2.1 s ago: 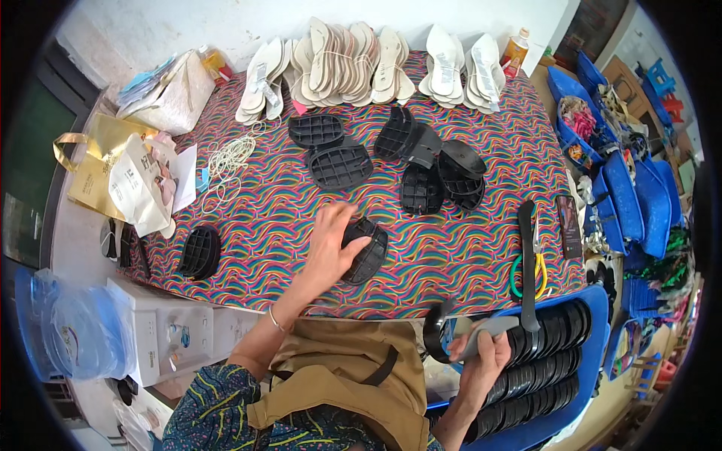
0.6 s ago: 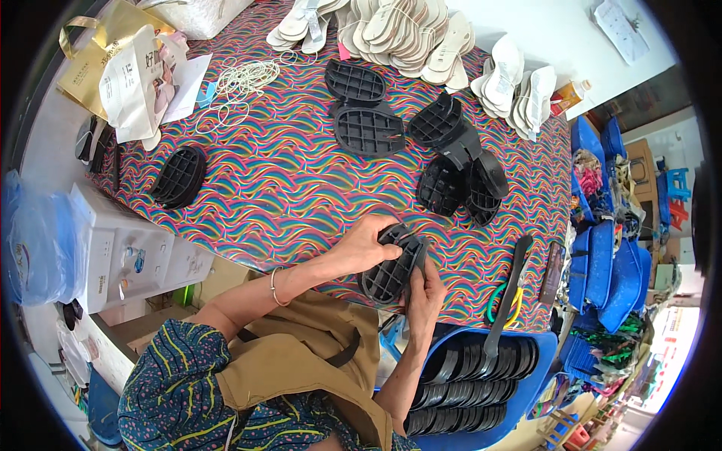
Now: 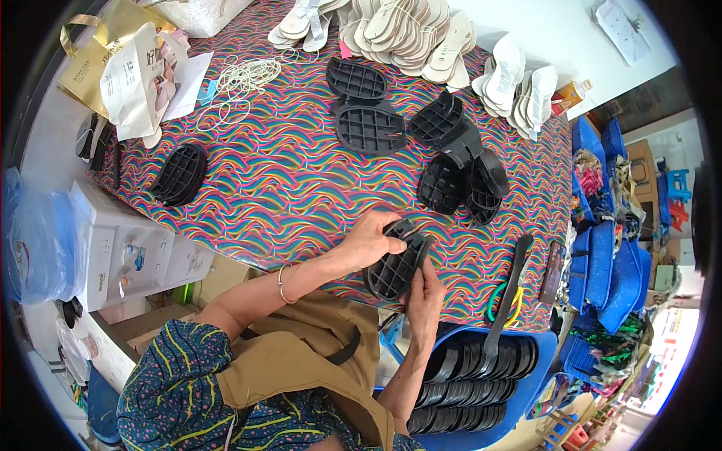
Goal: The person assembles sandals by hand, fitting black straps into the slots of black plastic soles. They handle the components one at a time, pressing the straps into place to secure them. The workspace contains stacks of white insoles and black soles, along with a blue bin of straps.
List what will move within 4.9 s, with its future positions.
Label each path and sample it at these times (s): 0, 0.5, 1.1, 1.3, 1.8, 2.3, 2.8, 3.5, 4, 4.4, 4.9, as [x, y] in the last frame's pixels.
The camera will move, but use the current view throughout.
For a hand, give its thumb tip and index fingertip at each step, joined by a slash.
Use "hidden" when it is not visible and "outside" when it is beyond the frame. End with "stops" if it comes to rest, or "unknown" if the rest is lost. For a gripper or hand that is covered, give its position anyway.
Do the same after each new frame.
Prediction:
black plastic sole with grid ribs: [395, 265] [407, 261] [414, 270] [416, 272] [412, 281] [368, 321] [353, 312] [374, 333] [374, 346] [376, 344] [396, 312]
black strap strip: [413, 280] [424, 287] [421, 307] [415, 313] [425, 319] [373, 287] [399, 304] [420, 332] [408, 332] [411, 326] [424, 308]
left hand: [403, 246]/[407, 238] [411, 240]/[415, 230] [418, 248]/[418, 239] [420, 251]/[423, 238] [408, 279]/[414, 250] [370, 218]/[366, 218] [372, 316]/[416, 285] [372, 329]/[424, 298] [384, 332]/[411, 317] [389, 328]/[410, 305] [409, 296]/[426, 268]
right hand: [418, 269]/[417, 249] [414, 298]/[408, 289] [412, 314]/[402, 306] [415, 315]/[401, 309] [431, 303]/[427, 287] [411, 315]/[411, 297] [421, 326]/[416, 308] [459, 342]/[459, 343] [428, 351]/[434, 342] [416, 347]/[420, 336] [423, 317]/[423, 307]

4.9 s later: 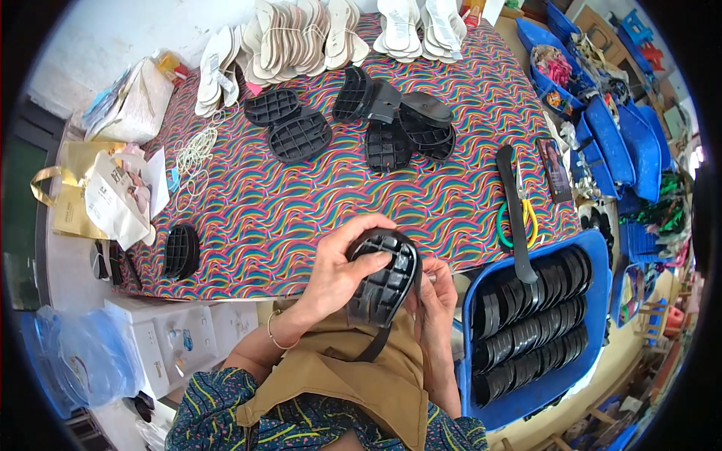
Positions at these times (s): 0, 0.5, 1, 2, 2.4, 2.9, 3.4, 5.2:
black plastic sole with grid ribs: [382, 280] [395, 269] [409, 264] [418, 256] [427, 263] [402, 261] [399, 260] [441, 263]
black strap strip: [415, 265] [429, 253] [434, 250] [435, 242] [430, 237] [403, 221] [401, 226] [456, 219]
left hand: [387, 259]/[389, 226] [400, 250]/[405, 216] [408, 243]/[417, 215] [412, 239]/[411, 208] [424, 250]/[420, 224] [395, 245]/[377, 211] [394, 249]/[378, 221] [398, 255]/[422, 241]
right hand: [422, 274]/[421, 266] [438, 282]/[437, 263] [421, 292]/[416, 283] [416, 298]/[416, 271] [416, 306]/[419, 272] [453, 286]/[423, 260] [422, 274]/[418, 257] [484, 258]/[474, 243]

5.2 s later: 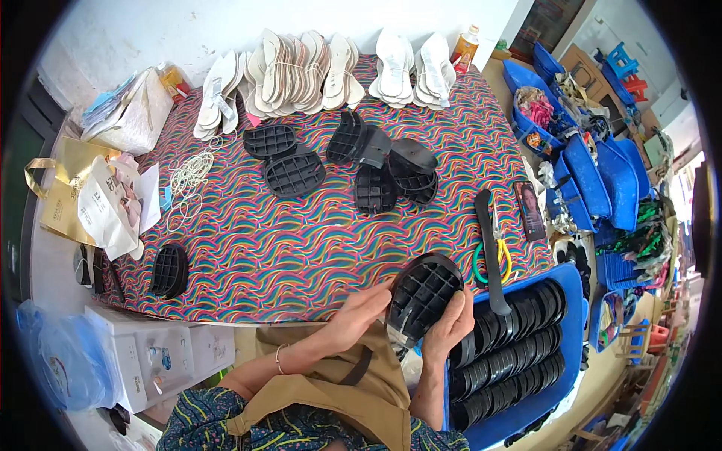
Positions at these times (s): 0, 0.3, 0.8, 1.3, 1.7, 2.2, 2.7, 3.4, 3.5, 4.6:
black plastic sole with grid ribs: [422, 298] [420, 299] [410, 302] [409, 304] [401, 313] [397, 314] [376, 309] [367, 338] [366, 341] [369, 320]
black strap strip: [437, 258] [436, 262] [425, 265] [422, 268] [412, 277] [410, 277] [388, 272] [373, 303] [374, 306] [379, 283]
left hand: [383, 290]/[405, 278] [394, 298]/[404, 296] [387, 276]/[400, 270] [391, 286]/[389, 281] [392, 284]/[394, 275] [396, 293]/[404, 267] [377, 290]/[385, 259] [380, 320]/[395, 283] [380, 323]/[396, 287] [378, 299]/[388, 265]
right hand: [461, 293]/[452, 280] [457, 296]/[449, 283] [445, 298]/[442, 284] [445, 298]/[435, 289] [435, 303]/[425, 293] [431, 302]/[418, 292] [414, 297]/[406, 280] [387, 308]/[382, 301] [389, 310]/[384, 304] [395, 294]/[396, 282]

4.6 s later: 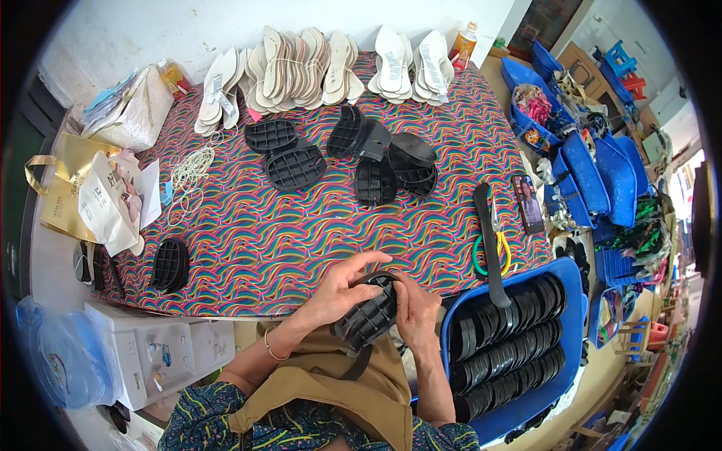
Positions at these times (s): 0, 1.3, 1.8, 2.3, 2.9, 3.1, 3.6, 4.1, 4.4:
black plastic sole with grid ribs: [370, 311] [380, 296] [385, 297] [388, 297] [390, 296] [389, 298] [402, 292] [403, 287] [400, 269]
black strap strip: [379, 274] [384, 254] [388, 257] [393, 258] [398, 257] [395, 259] [412, 253] [413, 257] [407, 267]
left hand: [379, 290]/[388, 256] [379, 271]/[376, 240] [383, 277]/[378, 244] [388, 276]/[387, 241] [379, 274]/[391, 247] [381, 273]/[391, 249] [378, 278]/[388, 265] [383, 277]/[388, 253] [372, 274]/[394, 250]
right hand: [395, 285]/[396, 273] [408, 278]/[403, 257] [410, 277]/[405, 257] [397, 273]/[404, 256] [413, 268]/[409, 258] [412, 270]/[409, 261] [429, 266]/[427, 257] [428, 277]/[434, 265] [403, 276]/[420, 245]

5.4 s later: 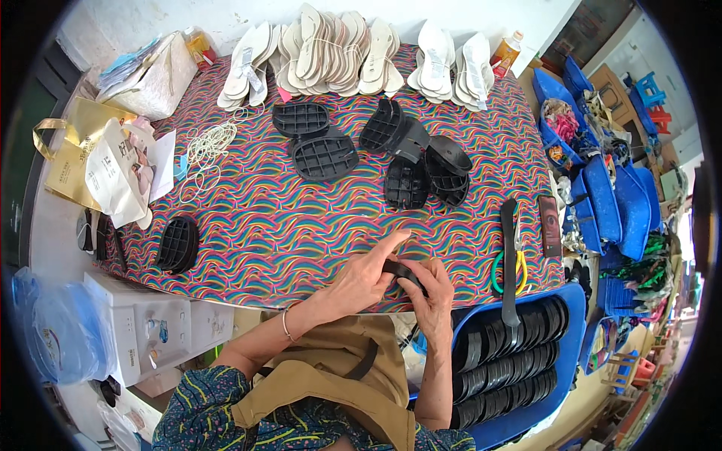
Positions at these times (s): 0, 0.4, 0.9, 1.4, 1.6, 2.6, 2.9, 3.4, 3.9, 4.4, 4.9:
black plastic sole with grid ribs: [397, 274] [398, 270] [406, 273] [410, 274] [410, 274] [411, 270] [421, 271] [422, 278] [412, 265] [396, 268] [398, 268]
black strap strip: [402, 269] [404, 263] [410, 261] [414, 258] [414, 257] [417, 251] [427, 250] [418, 303] [417, 258] [397, 262] [400, 262]
left hand: [386, 274]/[405, 234] [396, 269]/[392, 227] [401, 266]/[401, 252] [402, 259]/[398, 248] [402, 258]/[393, 249] [392, 254]/[391, 247] [403, 259]/[405, 233] [417, 265]/[414, 235] [395, 267]/[418, 236] [391, 273]/[403, 249] [394, 271]/[406, 253]
right hand: [401, 283]/[406, 262] [408, 277]/[414, 259] [410, 273]/[416, 258] [412, 269]/[419, 255] [413, 268]/[420, 254] [418, 264]/[424, 249] [434, 264]/[438, 253] [452, 275]/[439, 257] [421, 278]/[436, 255] [406, 276]/[411, 262] [411, 271]/[420, 257]

